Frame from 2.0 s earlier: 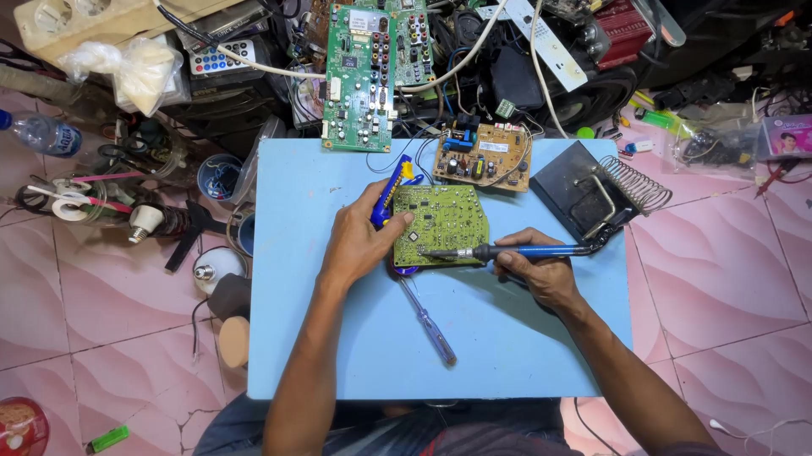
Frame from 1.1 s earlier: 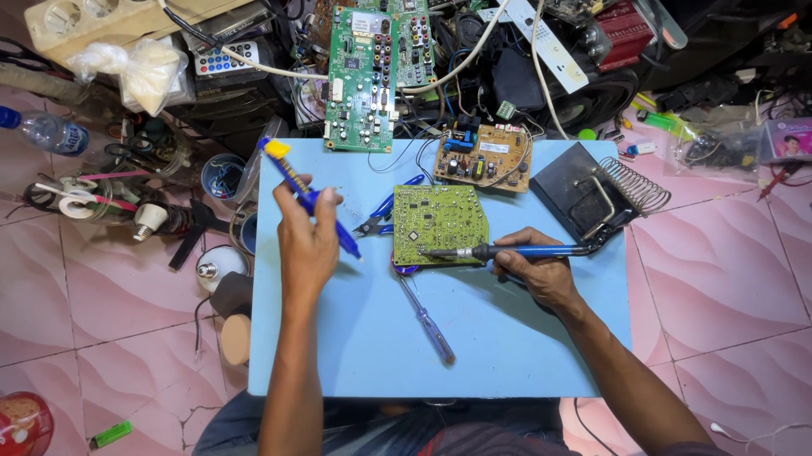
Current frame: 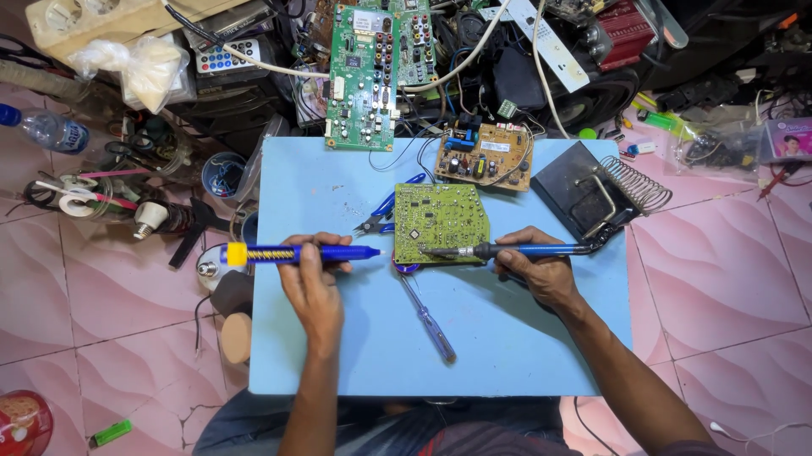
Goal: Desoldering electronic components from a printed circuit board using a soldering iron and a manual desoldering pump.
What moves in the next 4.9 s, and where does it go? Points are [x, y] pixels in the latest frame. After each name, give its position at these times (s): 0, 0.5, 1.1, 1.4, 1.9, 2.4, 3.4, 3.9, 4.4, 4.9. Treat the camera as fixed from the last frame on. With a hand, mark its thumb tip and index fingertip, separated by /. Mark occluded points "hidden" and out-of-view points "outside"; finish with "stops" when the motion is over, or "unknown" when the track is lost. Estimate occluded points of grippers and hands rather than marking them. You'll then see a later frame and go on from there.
blue and yellow desoldering pump: [302, 253] [353, 289] [365, 304] [371, 306] [387, 313] [397, 319] [281, 274] [308, 274] [367, 310] [399, 314]
left hand: [307, 247]/[311, 237] [372, 288]/[361, 274] [391, 303]/[374, 290] [399, 303]/[381, 290] [414, 308]/[395, 298] [422, 312]/[408, 302] [256, 286]/[298, 273] [342, 258]/[317, 267] [397, 306]/[369, 304] [431, 310]/[405, 307]

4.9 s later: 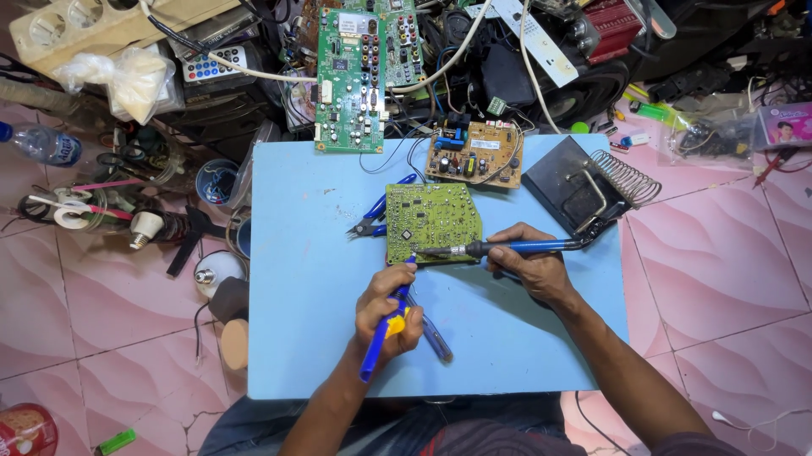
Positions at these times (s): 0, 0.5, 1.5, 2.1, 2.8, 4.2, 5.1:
blue and yellow desoldering pump: [391, 317] [415, 325] [311, 282] [265, 214] [250, 225] [261, 218] [308, 220]
blue soldering iron: [500, 248] [500, 248] [505, 246] [507, 243] [507, 244] [508, 243] [485, 224]
left hand: [423, 311]/[397, 309] [444, 317]/[423, 320] [327, 274]/[307, 268] [206, 224]/[288, 210] [260, 219]/[271, 214] [256, 211]/[261, 203] [279, 207]/[294, 204]
right hand: [490, 252]/[488, 243] [489, 252]/[487, 243] [495, 246]/[492, 236] [501, 243]/[497, 233] [500, 242]/[497, 234] [504, 242]/[499, 234] [484, 223]/[469, 206]

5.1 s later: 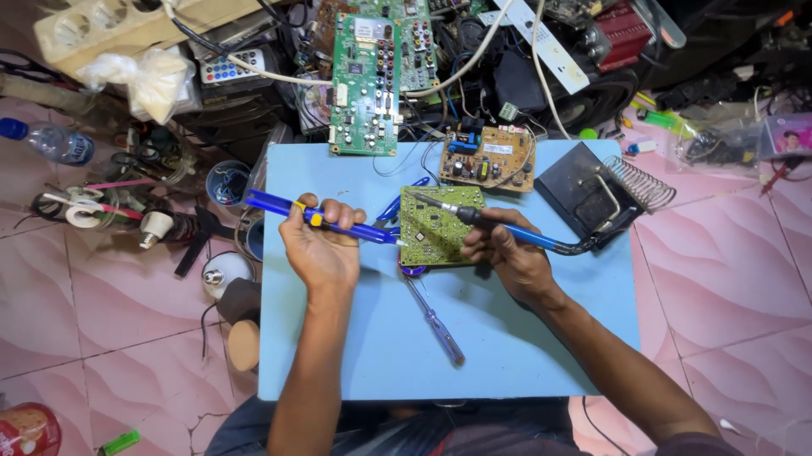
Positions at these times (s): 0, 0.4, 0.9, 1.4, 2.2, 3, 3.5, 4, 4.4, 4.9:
blue and yellow desoldering pump: [324, 220] [371, 227] [376, 231] [363, 229] [383, 230] [300, 230] [312, 212] [378, 224] stops
blue soldering iron: [500, 227] [495, 233] [494, 236] [496, 232] [497, 239] [509, 239] [523, 235] stops
left hand: [296, 208]/[311, 205] [371, 219]/[362, 210] [385, 226]/[372, 219] [367, 222]/[356, 215] [385, 219]/[380, 212] [236, 235]/[309, 231] [335, 192]/[326, 192] [403, 232]/[394, 226] stops
right hand: [498, 227]/[484, 209] [469, 264]/[481, 225] [463, 260]/[479, 226] [464, 259]/[484, 224] [465, 271]/[485, 234] [518, 252]/[493, 239] [525, 239]/[520, 226] [529, 236]/[523, 231] stops

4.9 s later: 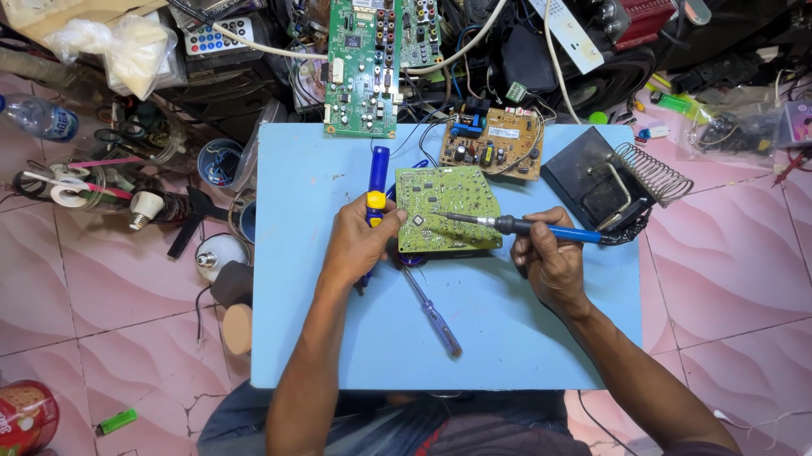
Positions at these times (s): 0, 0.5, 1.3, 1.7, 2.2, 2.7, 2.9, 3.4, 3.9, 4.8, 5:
blue soldering iron: [532, 228] [528, 229] [522, 236] stops
right hand: [537, 223]/[527, 220] [532, 224]/[523, 221] [519, 232]/[518, 226] [516, 238]/[516, 229] [513, 242]/[514, 234] [514, 240]/[513, 233] [513, 239]/[513, 232] [514, 236]/[512, 231] stops

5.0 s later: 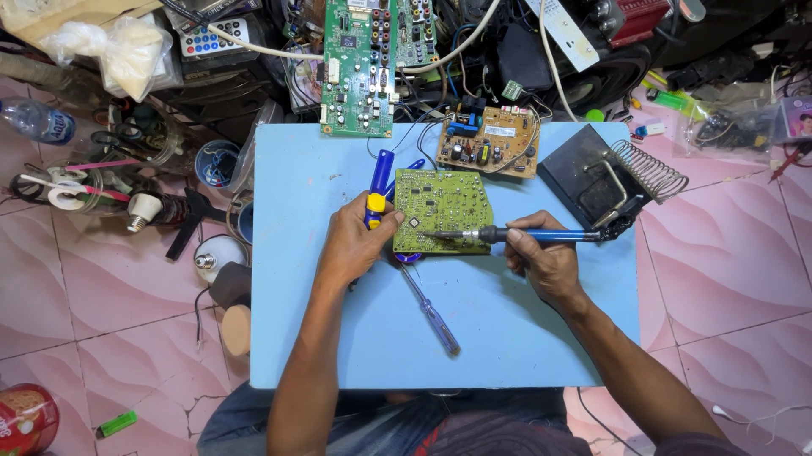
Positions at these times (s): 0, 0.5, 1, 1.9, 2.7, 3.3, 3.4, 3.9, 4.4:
blue and yellow desoldering pump: [373, 214] [373, 213] [374, 213] [308, 203] [342, 284] [363, 288] [368, 293] [389, 304] [314, 226]
blue soldering iron: [514, 234] [515, 235] [517, 234] [514, 235] [513, 236] [512, 235] [513, 235] [514, 235] [531, 229]
left hand: [397, 214]/[389, 212] [395, 214]/[389, 212] [397, 214]/[390, 212] [331, 197]/[325, 195] [352, 280]/[339, 268] [382, 283]/[365, 273] [390, 286]/[371, 278] [415, 297]/[395, 293] [336, 217]/[333, 211]
right hand: [511, 231]/[509, 226] [512, 231]/[510, 228] [515, 229]/[514, 225] [512, 229]/[510, 226] [510, 230]/[508, 228] [510, 230]/[507, 228] [510, 231]/[507, 228] [512, 228]/[508, 228] [534, 221]/[528, 221]

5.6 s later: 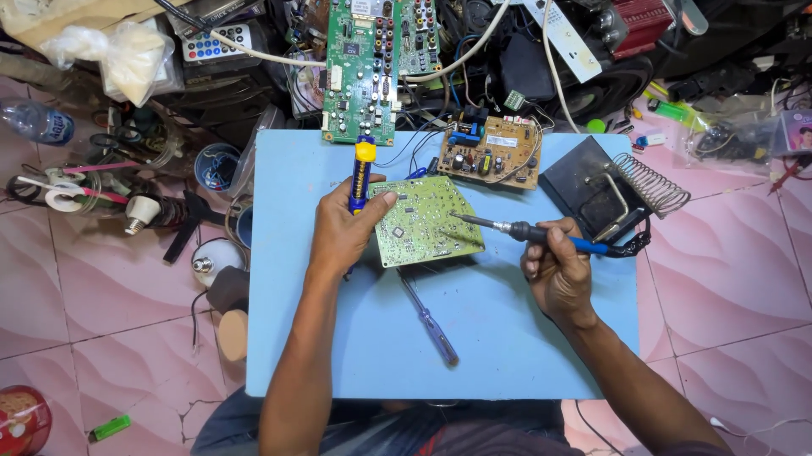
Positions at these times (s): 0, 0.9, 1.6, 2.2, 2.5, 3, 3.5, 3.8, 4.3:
blue and yellow desoldering pump: [358, 200] [358, 201] [348, 205] [333, 248] [355, 294] [340, 295] stops
yellow-green circuit board: [425, 222] [426, 222] [409, 227] [442, 212] [461, 235] [452, 235] [450, 236] [447, 237] [441, 235]
left hand: [390, 195]/[382, 183] [391, 196]/[382, 184] [379, 198]/[371, 185] [391, 239]/[353, 209] [422, 273]/[379, 252] [405, 277]/[372, 258] [405, 278]/[369, 261] [404, 280]/[366, 260] [404, 278]/[361, 262]

